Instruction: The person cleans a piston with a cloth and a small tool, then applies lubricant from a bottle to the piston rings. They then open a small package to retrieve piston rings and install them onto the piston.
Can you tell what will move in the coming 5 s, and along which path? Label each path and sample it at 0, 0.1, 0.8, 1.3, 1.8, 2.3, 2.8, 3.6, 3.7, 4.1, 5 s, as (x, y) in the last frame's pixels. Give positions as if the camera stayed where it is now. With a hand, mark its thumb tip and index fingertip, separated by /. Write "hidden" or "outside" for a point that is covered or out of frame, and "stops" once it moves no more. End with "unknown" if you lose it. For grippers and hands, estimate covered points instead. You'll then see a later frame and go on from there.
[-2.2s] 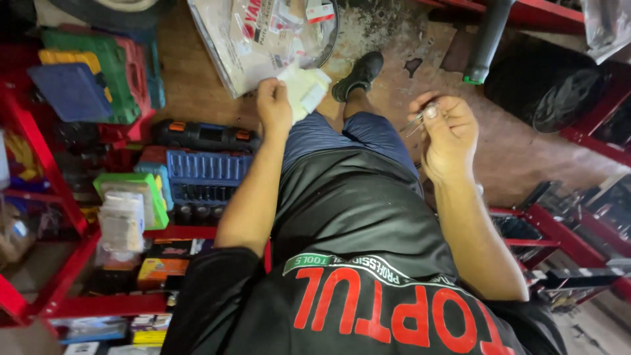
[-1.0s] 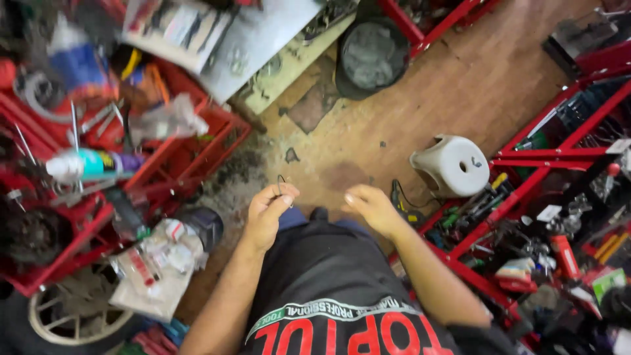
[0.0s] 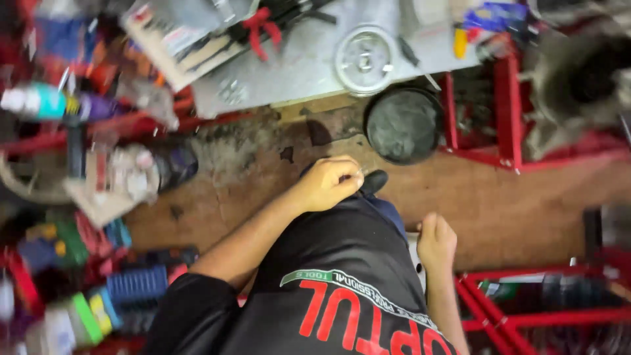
brass-coloured oil expander ring: hidden hidden (257, 101) (241, 92) (262, 107) (285, 112) (300, 117) (352, 130) (368, 136) (405, 147) (383, 142)
thin steel piston ring: hidden hidden hidden (157, 28) (167, 31) (178, 33) (168, 51) hidden hidden hidden outside
thin steel piston ring: hidden hidden hidden (157, 28) (167, 31) (178, 33) (168, 51) hidden hidden hidden outside
dark compression ring: hidden hidden hidden (157, 28) (167, 31) (178, 33) (168, 51) hidden hidden hidden outside
left hand: (360, 180)/(360, 181) (353, 179)/(353, 180) (207, 74)/(214, 82) (155, 40)/(156, 33) (187, 56)/(190, 39) (165, 57)/(171, 45) (154, 63)/(156, 61) (353, 34)/(347, 35) outside/(407, 4) outside (270, 173)/(268, 189)
right hand: (425, 218)/(423, 229) (414, 198)/(412, 203) (271, 95)/(269, 92) (251, 94)/(251, 92) (268, 114)/(270, 113) (293, 120)/(293, 119) (308, 124)/(308, 123) (360, 137)/(360, 137) (375, 144)/(375, 145) (412, 156)/(412, 156) (396, 148)/(394, 144)

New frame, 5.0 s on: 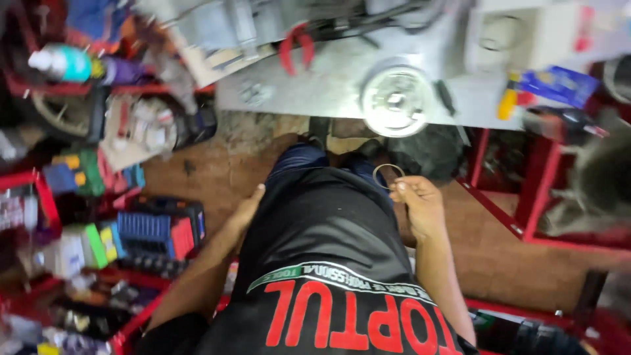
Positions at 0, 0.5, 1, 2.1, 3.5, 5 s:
silver piston: (254, 94) (254, 94) (261, 112) (302, 176) (248, 185) (336, 198)
brass-coloured oil expander ring: (388, 177) (343, 175) (295, 202) (328, 208) (335, 236) (380, 209)
left hand: (268, 180)/(265, 190) (256, 117)/(243, 90) (252, 121)/(247, 92) (280, 196)/(287, 179) (239, 225)/(226, 178) (330, 207)/(331, 193)
right hand: (399, 186)/(399, 181) (349, 186)/(351, 180) (304, 206)/(309, 199) (326, 229)/(332, 227) (350, 255)/(371, 253) (384, 247)/(371, 207)

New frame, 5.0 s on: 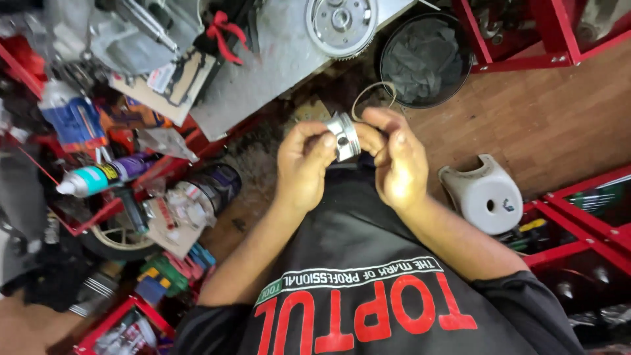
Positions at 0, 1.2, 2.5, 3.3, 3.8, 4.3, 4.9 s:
silver piston: (342, 137) (256, 187) (293, 169) (160, 247) (113, 239) (126, 228) (226, 185)
brass-coloured oil expander ring: (374, 102) (301, 176) (301, 165) (170, 242) (123, 235) hidden hidden
steel piston pin: hidden hidden (327, 141) (247, 79) (228, 94) (226, 91) (223, 88)
left hand: (332, 138)/(327, 128) (238, 188)/(252, 172) (284, 171)/(289, 167) (145, 255)/(151, 235) (100, 249)/(101, 230) (115, 234)/(115, 216) (207, 197)/(210, 172)
right hand: (400, 131)/(368, 110) (306, 193)/(305, 184) (325, 141)/(328, 142) (246, 78)/(253, 69) (230, 98)/(245, 83) (327, 237)/(340, 230) (346, 163)/(354, 172)

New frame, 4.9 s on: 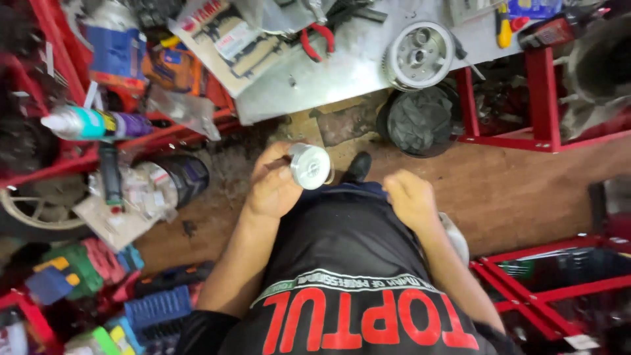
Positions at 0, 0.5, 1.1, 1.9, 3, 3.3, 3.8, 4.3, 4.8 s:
silver piston: (310, 166) (345, 142) (377, 160) (367, 134) (384, 132) (386, 133) (388, 136) (390, 144) (407, 159)
brass-coloured oil expander ring: hidden (373, 149) (388, 165) (386, 157) (396, 134) (399, 133) (395, 138) (394, 143) (415, 162)
left hand: (287, 172)/(295, 150) (322, 140)/(341, 123) (355, 153)/(376, 134) (362, 153)/(357, 136) (379, 153)/(380, 138) (387, 160)/(386, 134) (381, 158)/(382, 137) (370, 150)/(381, 140) (405, 188)/(406, 153)
right hand: (388, 180)/(391, 190) (402, 197)/(402, 213) (391, 179)/(389, 177) (392, 171)/(393, 165) (391, 162)/(394, 159) (396, 159)/(399, 159) (431, 149)/(435, 135) (411, 150)/(408, 135) (404, 192)/(424, 127)

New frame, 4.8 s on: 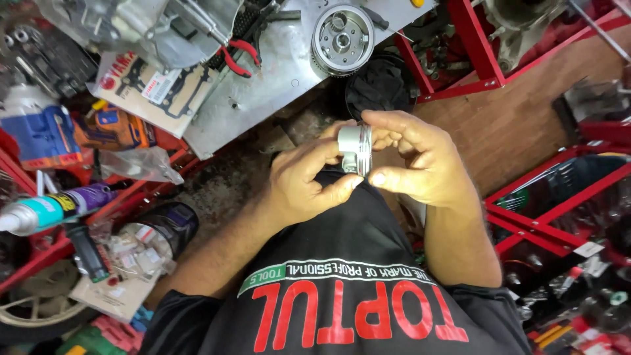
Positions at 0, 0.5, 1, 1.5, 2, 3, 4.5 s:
silver piston: (355, 149) (357, 153) (357, 157) (347, 148) (289, 147) (300, 167) (267, 150)
left hand: (362, 176)/(352, 143) (362, 176)/(353, 151) (360, 183)/(352, 156) (349, 161)/(352, 135) (284, 161)/(282, 141) (299, 185)/(289, 174) (243, 162)/(252, 145)
right hand: (364, 180)/(361, 113) (363, 183)/(361, 118) (367, 193)/(372, 115) (371, 183)/(379, 116) (414, 71)/(417, 63) outside (319, 143)/(320, 146)

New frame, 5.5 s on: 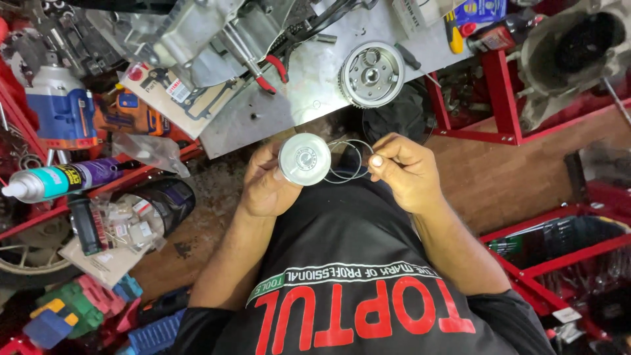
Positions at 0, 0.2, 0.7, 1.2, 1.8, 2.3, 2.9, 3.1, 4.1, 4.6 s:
silver piston: (304, 160) (324, 153) (339, 158) (334, 111) (357, 89) (353, 125) (312, 146) (304, 153) (292, 169) (295, 169)
thin steel piston ring: (353, 159) (382, 146) (397, 137) (420, 134) (446, 130) (424, 132) (358, 146) (330, 152) (301, 165) (306, 164)
thin steel piston ring: (340, 162) (354, 153) (354, 135) (354, 118) (368, 102) stops
left hand: (282, 171)/(290, 148) (305, 168)/(310, 147) (344, 177)/(339, 156) (326, 124)/(330, 114) (354, 101)/(352, 92) (357, 140)/(351, 124) (318, 168)/(311, 152) (310, 171)/(303, 160) (295, 175)/(292, 186) (298, 173)/(296, 186)
right hand: (372, 160)/(374, 167) (401, 146)/(403, 150) (409, 141)/(420, 139) (432, 144)/(440, 140) (461, 135)/(465, 133) (431, 131)/(437, 129) (366, 145)/(373, 145) (339, 169)/(345, 167) (314, 187)/(314, 189) (319, 186)/(319, 187)

